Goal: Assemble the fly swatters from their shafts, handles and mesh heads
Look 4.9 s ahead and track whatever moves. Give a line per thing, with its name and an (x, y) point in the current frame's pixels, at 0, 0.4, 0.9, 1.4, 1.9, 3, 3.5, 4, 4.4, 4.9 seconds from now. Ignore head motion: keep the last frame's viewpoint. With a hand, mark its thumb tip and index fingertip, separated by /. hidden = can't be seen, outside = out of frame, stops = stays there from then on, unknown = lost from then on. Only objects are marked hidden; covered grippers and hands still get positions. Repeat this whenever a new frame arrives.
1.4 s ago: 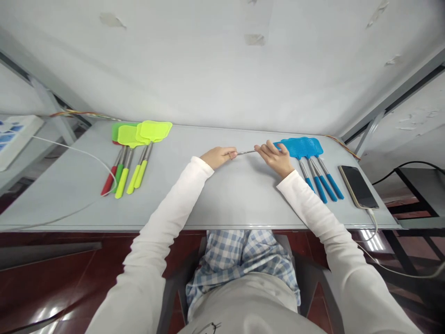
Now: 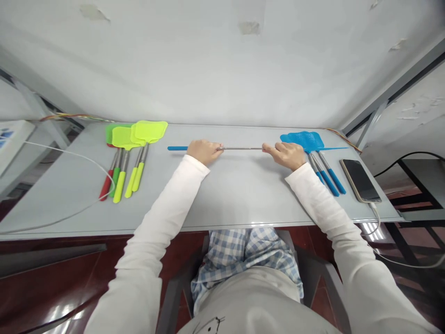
blue telescopic fly swatter: (254, 148) (251, 151) (241, 143) (245, 146) (249, 149) (254, 156) (252, 157) (254, 145) (270, 154) (293, 160)
left hand: (221, 149)/(216, 153) (190, 149)/(179, 160) (184, 149)/(180, 154) (178, 154)/(173, 155) (210, 154)/(206, 153) (232, 156)/(225, 158) (240, 160)/(235, 164) (253, 164)/(254, 164) (217, 166)/(217, 162) (157, 161)/(152, 156)
right hand: (266, 151)/(266, 149) (292, 149)/(294, 148) (292, 142)/(295, 142) (295, 144)/(300, 144) (269, 147)/(274, 147) (263, 156)/(268, 157) (254, 156)/(257, 156) (250, 148)/(251, 160) (266, 154)/(268, 163) (291, 160)/(296, 156)

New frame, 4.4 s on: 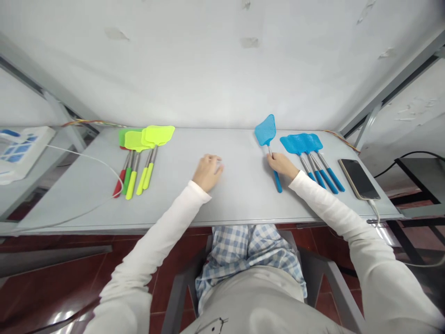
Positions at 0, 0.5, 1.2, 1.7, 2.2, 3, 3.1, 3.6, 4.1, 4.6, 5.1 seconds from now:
blue telescopic fly swatter: (270, 154) (293, 160) stops
neon yellow telescopic fly swatter: (154, 154) (159, 155) (190, 157) (232, 164) (241, 158) (244, 157) (246, 156) (256, 158) (263, 154) (255, 153) (254, 159)
left hand: (221, 166)/(221, 162) (165, 162)/(160, 158) (188, 161)/(185, 159) (232, 167)/(230, 163) (240, 160)/(238, 163) (238, 159)/(237, 159) (240, 159)/(241, 157) (243, 160)/(237, 166) (229, 161)/(225, 166) (226, 155)/(220, 159) (233, 160)/(230, 161)
right hand: (267, 154)/(269, 164) (291, 161)/(296, 157) (265, 163)/(265, 161) (243, 163)/(243, 162) (255, 158)/(249, 157) (258, 158)/(259, 158) (253, 159)/(256, 158) (260, 156)/(256, 155) (278, 151)/(274, 150) (270, 155)/(275, 154) (261, 160)/(266, 157)

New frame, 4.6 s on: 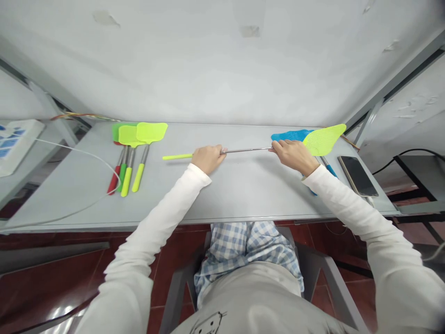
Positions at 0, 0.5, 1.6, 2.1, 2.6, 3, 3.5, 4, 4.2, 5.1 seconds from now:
neon yellow telescopic fly swatter: (254, 149) (254, 155) (254, 146) (253, 155) (252, 160) (247, 153) (251, 161) (249, 159) (247, 155) (243, 147)
left hand: (225, 151)/(218, 155) (232, 157)/(229, 157) (201, 154)/(196, 155) (206, 161)/(203, 158) (233, 162)/(229, 160) (223, 156)/(220, 155) (237, 164)/(232, 163) (238, 161)/(232, 160) (244, 159)/(241, 158) (221, 154)/(217, 157)
right hand: (269, 151)/(275, 150) (260, 157)/(266, 154) (284, 148)/(290, 148) (278, 157)/(284, 157) (251, 162)/(258, 161) (262, 156)/(267, 153) (254, 160)/(261, 160) (253, 161)/(258, 158) (249, 161)/(254, 157) (269, 145)/(270, 145)

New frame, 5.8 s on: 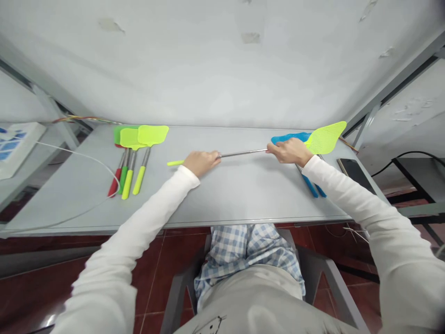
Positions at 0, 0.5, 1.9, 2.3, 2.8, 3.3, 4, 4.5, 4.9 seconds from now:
neon yellow telescopic fly swatter: (256, 151) (251, 150) (251, 160) (249, 158) (253, 167) (253, 167) (249, 151) (277, 161) (289, 162)
left hand: (217, 160)/(215, 157) (186, 160)/(183, 161) (219, 159)/(212, 163) (214, 159)/(208, 161) (234, 165)/(227, 169) (239, 167)/(233, 174) (255, 173)/(249, 174) (212, 170)/(209, 161) (155, 164)/(144, 158)
right hand: (269, 152)/(272, 150) (294, 148)/(298, 149) (260, 159)/(265, 157) (267, 162)/(276, 155) (259, 164)/(270, 163) (256, 162)/(266, 163) (247, 156)/(249, 158) (275, 159)/(276, 162) (286, 163)/(289, 159)

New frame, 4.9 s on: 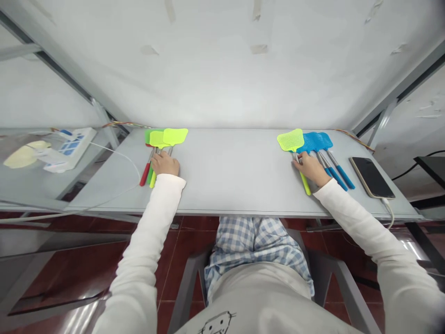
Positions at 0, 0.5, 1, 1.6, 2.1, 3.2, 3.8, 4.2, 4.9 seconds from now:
neon yellow telescopic fly swatter: (169, 153) (222, 156) (257, 160) (265, 149) (257, 153) (251, 149) (265, 157) (261, 153) (264, 157)
left hand: (175, 160)/(167, 155) (216, 161)/(217, 154) (255, 164)/(253, 160) (237, 158)/(230, 166) (244, 157)/(239, 157) (198, 154)/(193, 156) (245, 158)/(239, 159) (236, 160)/(230, 160) (250, 164)/(244, 162)
right hand: (294, 162)/(297, 158) (273, 160)/(269, 149) (260, 163)/(265, 161) (291, 147)/(286, 146) (267, 155)/(266, 154) (302, 146)/(308, 149) (263, 154)/(272, 158) (280, 153)/(287, 154) (259, 157)/(267, 160)

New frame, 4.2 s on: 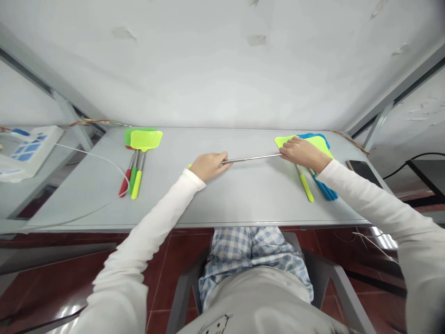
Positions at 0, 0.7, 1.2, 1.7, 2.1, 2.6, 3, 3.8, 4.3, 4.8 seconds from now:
neon yellow telescopic fly swatter: (259, 158) (263, 161) (255, 161) (248, 157) (247, 158) (246, 144) (250, 153) (261, 140) (256, 148) (258, 160)
left hand: (231, 164)/(225, 163) (247, 168)/(240, 166) (236, 164)/(229, 162) (246, 162)/(240, 160) (246, 162)/(239, 161) (223, 150)/(218, 154) (242, 157)/(239, 156) (196, 143)/(192, 151) (197, 156)/(191, 157) (242, 158)/(234, 160)
right hand: (279, 156)/(285, 157) (256, 161)/(264, 163) (261, 161)/(266, 160) (254, 156)/(253, 154) (252, 160)/(252, 158) (272, 144)/(270, 144) (251, 156)/(255, 155) (298, 139)/(299, 142) (304, 147)/(300, 147) (254, 163)/(258, 162)

